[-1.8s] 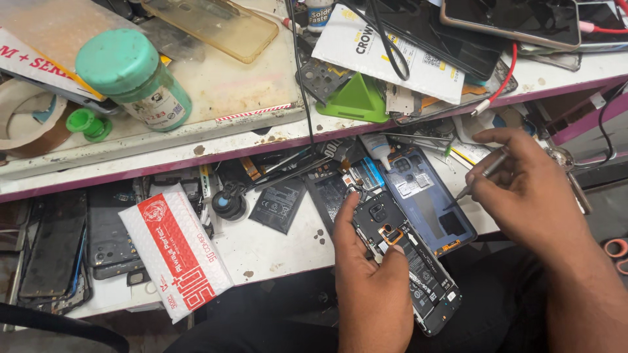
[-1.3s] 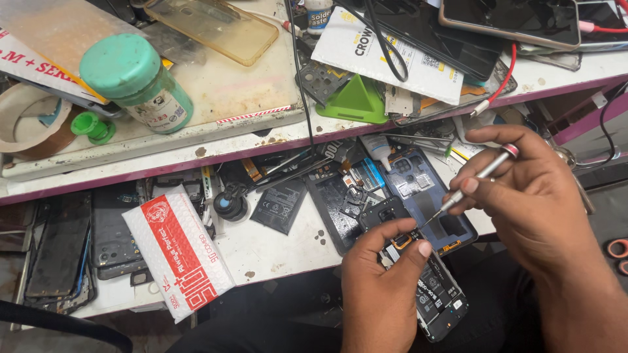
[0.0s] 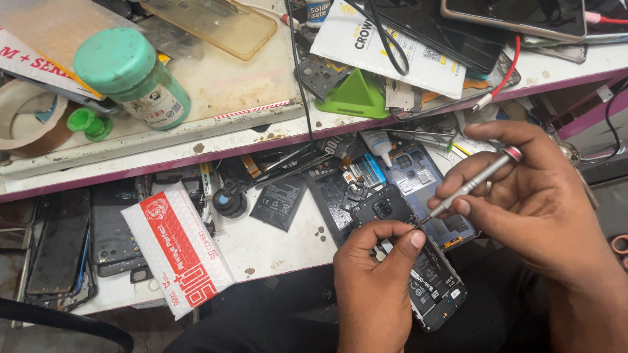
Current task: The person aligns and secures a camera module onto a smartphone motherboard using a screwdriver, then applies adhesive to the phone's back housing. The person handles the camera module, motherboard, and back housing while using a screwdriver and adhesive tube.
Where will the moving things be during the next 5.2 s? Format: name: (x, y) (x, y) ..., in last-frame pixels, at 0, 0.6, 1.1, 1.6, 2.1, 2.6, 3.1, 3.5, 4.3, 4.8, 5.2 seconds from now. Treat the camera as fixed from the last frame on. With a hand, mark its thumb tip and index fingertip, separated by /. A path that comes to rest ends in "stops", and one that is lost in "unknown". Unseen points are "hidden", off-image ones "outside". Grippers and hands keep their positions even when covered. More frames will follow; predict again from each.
opened black smartphone with exposed motherboard: (412, 259) (421, 264) (425, 269) (429, 275) (431, 277) (424, 266) (421, 270) (422, 272) hidden hidden hidden
silver precision screwdriver with red cap: (471, 185) (466, 194) (457, 191) (445, 195) (458, 185) (503, 151) (477, 147) (458, 143) stops
blue phone back housing: (428, 194) (428, 194) (428, 194) (428, 194) (428, 194) (428, 194) (428, 194) (428, 194) (460, 210) (449, 217) (370, 213)
left hand: (422, 236)/(417, 233) (405, 250)/(370, 190) (407, 250)/(380, 193) (411, 253)/(385, 196) (411, 259)/(386, 200) (408, 250)/(373, 191) (416, 250)/(366, 196) (409, 248)/(361, 197) (490, 344)/(480, 327) (463, 308)/(431, 277) (386, 236)/(371, 199)
right hand: (465, 201)/(470, 130) (454, 203)/(489, 136) (443, 205)/(476, 141) (433, 211)/(437, 171) (429, 194)/(443, 173) (490, 156)/(486, 145) (481, 168)/(459, 133) (479, 182)/(480, 177) (484, 192)/(500, 196) (461, 198)/(460, 207) (432, 189)/(423, 202)

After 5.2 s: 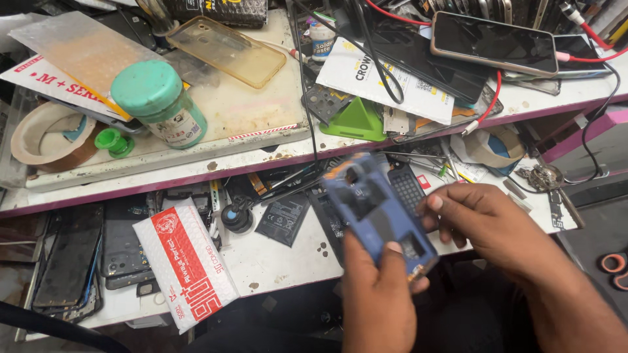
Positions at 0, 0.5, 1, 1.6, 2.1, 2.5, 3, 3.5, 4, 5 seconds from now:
blue phone back housing: (379, 220) (363, 230) (374, 257) (365, 232) (361, 223) (359, 225) (348, 213) (383, 226) (338, 220) (392, 234)
white T-7000 adhesive tube: (383, 163) (385, 163) (413, 180) (316, 232) (313, 230) (311, 230) (306, 228) (328, 225) (401, 174) (512, 179)
left hand: (391, 245)/(376, 212) (372, 242)/(343, 202) (380, 242)/(386, 215) (366, 233)/(375, 211) (366, 231)/(375, 210) (360, 231)/(367, 210) (355, 230)/(359, 208) (379, 240)/(392, 219) (355, 240)/(356, 200) (427, 272)/(395, 214)
right hand: (431, 204)/(423, 215) (395, 200)/(391, 174) (461, 186)/(457, 174) (418, 206)/(416, 211) (422, 201)/(425, 225) (413, 220)/(406, 220) (425, 215)/(428, 211) (405, 220)/(394, 233) (445, 193)/(422, 186) (434, 193)/(428, 185)

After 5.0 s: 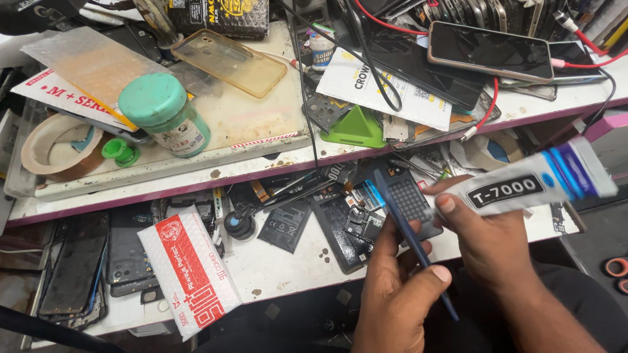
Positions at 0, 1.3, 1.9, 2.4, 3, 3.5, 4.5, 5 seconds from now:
blue phone back housing: (413, 242) (416, 246) (417, 245) (427, 249) (428, 250) (427, 248) (441, 257) (439, 256)
white T-7000 adhesive tube: (520, 184) (487, 233) (479, 235) (505, 219) (486, 237) (521, 194) (545, 173) (547, 174)
left hand: (436, 279)/(402, 220) (443, 276)/(414, 216) (444, 277)/(417, 217) (453, 281)/(421, 219) (456, 281)/(419, 220) (454, 279)/(418, 220) (455, 261)/(429, 228) (452, 254)/(431, 237)
right hand: (441, 199)/(435, 191) (451, 201)/(419, 202) (446, 204)/(420, 203) (469, 193)/(431, 195) (454, 202)/(427, 193) (479, 181)/(442, 197) (518, 157)/(482, 182) (525, 155)/(486, 181)

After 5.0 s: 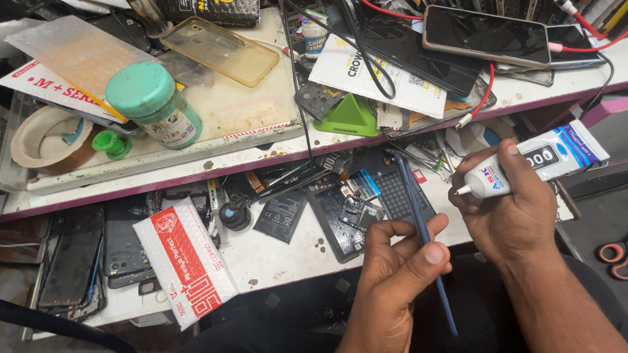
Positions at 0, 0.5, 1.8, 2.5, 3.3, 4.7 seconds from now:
blue phone back housing: (425, 243) (424, 241) (364, 232) (360, 233) (368, 237) (381, 230)
white T-7000 adhesive tube: (535, 161) (460, 185) (326, 192) (319, 197) (329, 205) (402, 153)
small white adhesive tube cap with pin: hidden hidden (424, 195) (421, 198) (405, 202) (416, 166)
left hand: (437, 241)/(420, 225) (426, 247)/(438, 220) (348, 227)/(366, 194) (348, 230)/(364, 196) (356, 233)/(376, 203) (370, 228)/(393, 228)
right hand: (513, 142)/(475, 169) (465, 165)/(447, 170) (436, 189)/(431, 184) (431, 198)/(430, 191) (417, 205)/(412, 203) (429, 184)/(419, 167)

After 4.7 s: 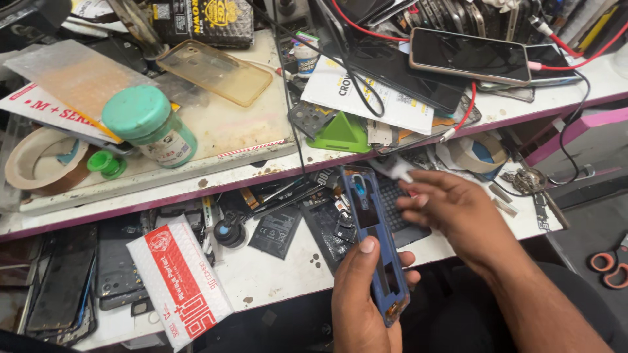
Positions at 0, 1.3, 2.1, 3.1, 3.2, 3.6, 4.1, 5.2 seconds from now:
blue phone back housing: (376, 243) (365, 213) (351, 211) (344, 210) (342, 211) (339, 211) (336, 212) (333, 211)
white T-7000 adhesive tube: (392, 168) (363, 163) stops
left hand: (364, 241)/(387, 240) (334, 242)/(318, 220) (341, 228)/(329, 211) (335, 226)/(330, 213) (335, 227)/(330, 213) (331, 226)/(327, 212) (327, 228)/(321, 214) (318, 231)/(321, 215)
right hand: (421, 197)/(412, 181) (461, 208)/(454, 201) (416, 214)/(416, 205) (399, 224)/(395, 211) (399, 224)/(395, 210) (398, 223)/(389, 210) (395, 228)/(392, 209) (473, 223)/(474, 216)

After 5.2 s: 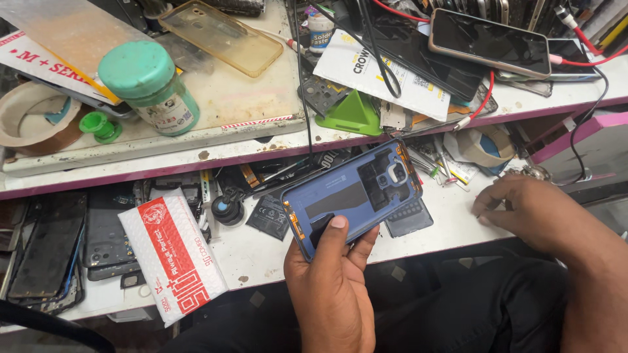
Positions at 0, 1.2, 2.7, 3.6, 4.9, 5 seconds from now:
blue phone back housing: (352, 199) (376, 190) (381, 195) (367, 200) (369, 196) (370, 195)
left hand: (337, 218)/(339, 202) (359, 213)/(360, 201) (368, 214)/(376, 205) (358, 215)/(338, 185) (350, 212)/(335, 189) (353, 212)/(339, 188)
right hand: (482, 220)/(482, 214) (448, 218)/(444, 207) (412, 226)/(410, 213) (416, 225)/(415, 221) (433, 228)/(433, 207) (443, 217)/(451, 212)

